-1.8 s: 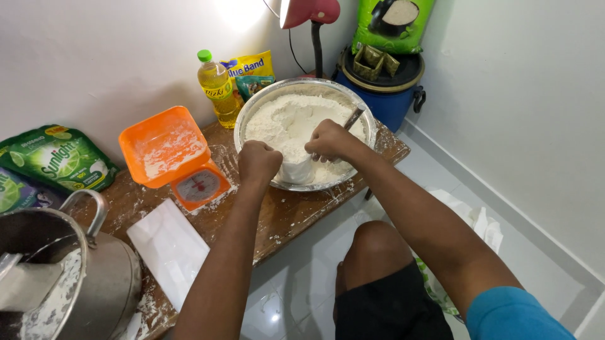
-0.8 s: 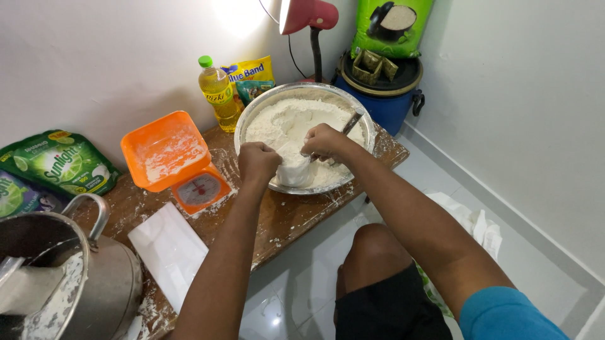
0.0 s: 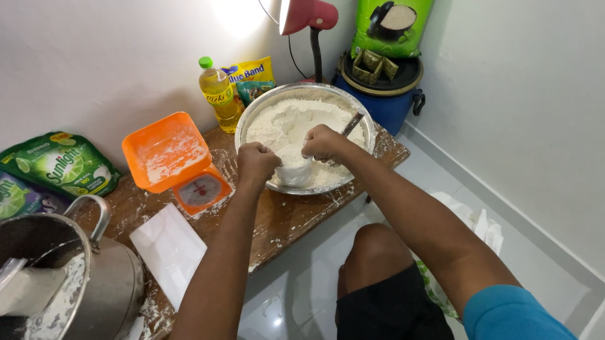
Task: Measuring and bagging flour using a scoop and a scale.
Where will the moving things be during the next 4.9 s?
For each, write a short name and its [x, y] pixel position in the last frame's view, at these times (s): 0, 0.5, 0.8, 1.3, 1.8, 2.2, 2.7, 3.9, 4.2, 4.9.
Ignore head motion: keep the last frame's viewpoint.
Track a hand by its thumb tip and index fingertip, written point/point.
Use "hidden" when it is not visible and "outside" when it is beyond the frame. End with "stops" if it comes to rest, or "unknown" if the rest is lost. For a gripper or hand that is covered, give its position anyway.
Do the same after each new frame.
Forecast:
small clear plastic bag of flour: [294, 171] [293, 170] [293, 169] [297, 160] [296, 151] [292, 149] [231, 115] [153, 151] stops
left hand: [274, 161]/[274, 160] [269, 159]/[270, 156] [268, 160]/[272, 158] [271, 152]/[274, 149] [271, 141]/[273, 139] [268, 140]/[269, 140] [206, 103]/[190, 111] [122, 153]/[118, 157] [128, 151]/[129, 153] [127, 149]/[127, 155]
right hand: [307, 153]/[306, 152] [310, 150]/[309, 150] [311, 151]/[309, 151] [317, 141]/[311, 144] [315, 130]/[311, 133] [311, 129]/[307, 129] [254, 92]/[249, 96] [171, 125]/[167, 132] [175, 125]/[172, 132] [173, 125]/[173, 132]

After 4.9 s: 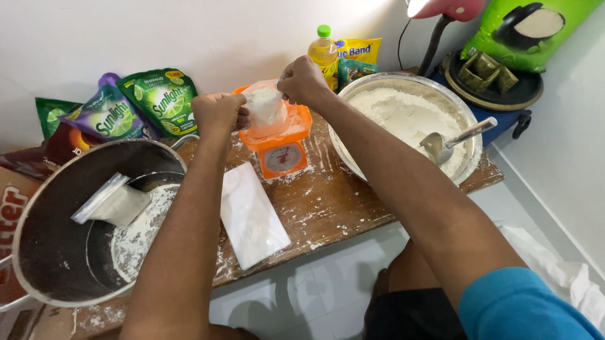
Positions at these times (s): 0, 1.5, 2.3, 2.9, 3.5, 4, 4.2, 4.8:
left hand: [244, 102]/[244, 108] [253, 108]/[257, 104] [255, 99]/[254, 104] [256, 94]/[253, 99] [257, 103]/[258, 108] [254, 98]/[247, 98] [253, 92]/[249, 96] [248, 104]/[257, 108]
right hand: [284, 88]/[283, 94] [292, 91]/[287, 87] [291, 87]/[289, 82] [284, 84]/[288, 85] [288, 86]/[285, 85] [289, 88]/[286, 89] [288, 87]/[287, 88] [292, 92]/[284, 94]

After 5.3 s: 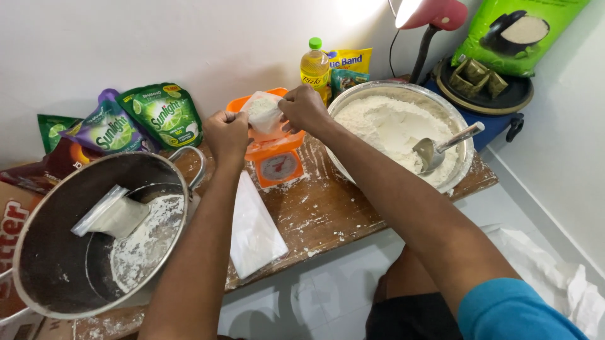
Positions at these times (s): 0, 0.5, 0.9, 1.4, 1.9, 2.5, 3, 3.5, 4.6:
left hand: [241, 120]/[245, 122] [242, 119]/[243, 121] [246, 113]/[245, 121] [234, 124]/[239, 134] [258, 243]/[265, 257] [271, 242]/[275, 252] [265, 246]/[271, 254] [265, 244]/[271, 252] [269, 237]/[276, 245]
right hand: [284, 105]/[280, 107] [281, 101]/[279, 107] [279, 99]/[281, 112] [295, 97]/[297, 112] [339, 204]/[334, 213] [345, 211]/[341, 218] [345, 214]/[341, 222] [344, 214]/[341, 222] [341, 207]/[336, 212]

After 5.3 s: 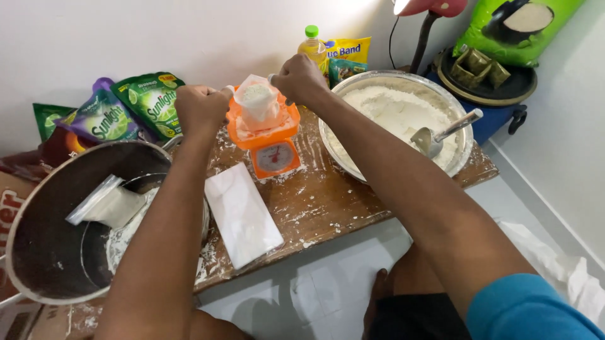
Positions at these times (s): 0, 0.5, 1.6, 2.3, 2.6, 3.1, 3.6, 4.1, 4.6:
small clear plastic bag of flour: [257, 104] [256, 102] [350, 97] [379, 153] stops
left hand: [229, 93]/[215, 112] [217, 101]/[211, 96] [324, 87]/[327, 93] [361, 143]/[361, 145] [357, 144]/[350, 149] [360, 141]/[361, 143] [367, 147]/[367, 132] [364, 135]/[364, 129] [368, 135]/[366, 136]
right hand: [272, 80]/[287, 88] [291, 85]/[289, 80] [379, 79]/[374, 92] [402, 141]/[395, 145] [396, 142]/[396, 147] [395, 138]/[388, 141] [393, 149]/[388, 138] [401, 136]/[395, 131] [401, 129]/[392, 126]

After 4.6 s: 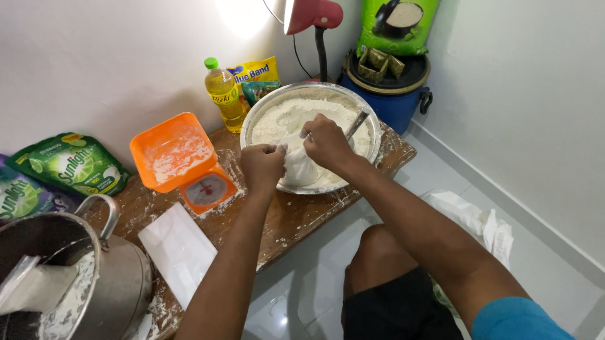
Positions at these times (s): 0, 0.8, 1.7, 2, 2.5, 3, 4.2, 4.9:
metal flour scoop: [354, 128] [344, 154] [333, 139] [333, 139] [334, 115] [318, 136] [290, 150] [293, 148]
right hand: [311, 137]/[303, 136] [334, 136]/[340, 135] [340, 134]/[343, 129] [347, 134]/[350, 126] [359, 110]/[351, 100] [331, 120]/[330, 121] [290, 121]/[294, 125] [306, 123]/[309, 129]

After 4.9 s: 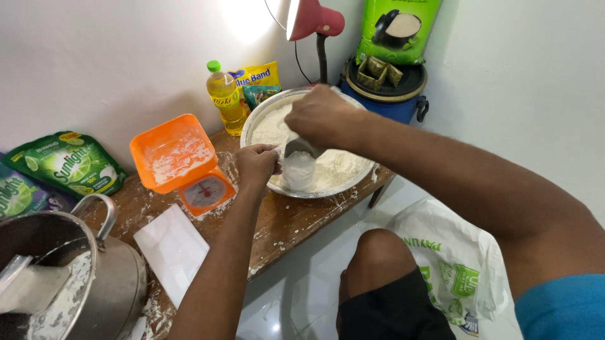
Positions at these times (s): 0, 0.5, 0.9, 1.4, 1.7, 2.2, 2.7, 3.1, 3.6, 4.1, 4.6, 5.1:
small clear plastic bag of flour: [299, 171] [298, 170] [297, 167] [299, 167] [297, 168] [298, 168] [299, 167] [297, 166] [299, 166] [299, 161] [290, 137] [189, 116]
metal flour scoop: [302, 148] [304, 137] [322, 117] [330, 142] [346, 132] stops
left hand: [275, 156]/[278, 150] [276, 156]/[279, 150] [279, 154]/[282, 151] [280, 156]/[279, 154] [279, 155]/[278, 155] [281, 156]/[280, 156] [277, 153]/[277, 151] [278, 155]/[280, 157] [281, 155]/[282, 156] [275, 149]/[277, 151] [265, 125]/[268, 127] [156, 106]/[155, 117]
right hand: [308, 126]/[311, 132] [320, 119]/[319, 120] [342, 108]/[341, 107] [337, 135]/[335, 135] [327, 150]/[329, 161] [316, 157]/[313, 160] [312, 145]/[317, 146] [315, 146]/[313, 146] [314, 153]/[315, 151] [315, 142]/[312, 140] [307, 110]/[304, 111] [204, 76]/[202, 85]

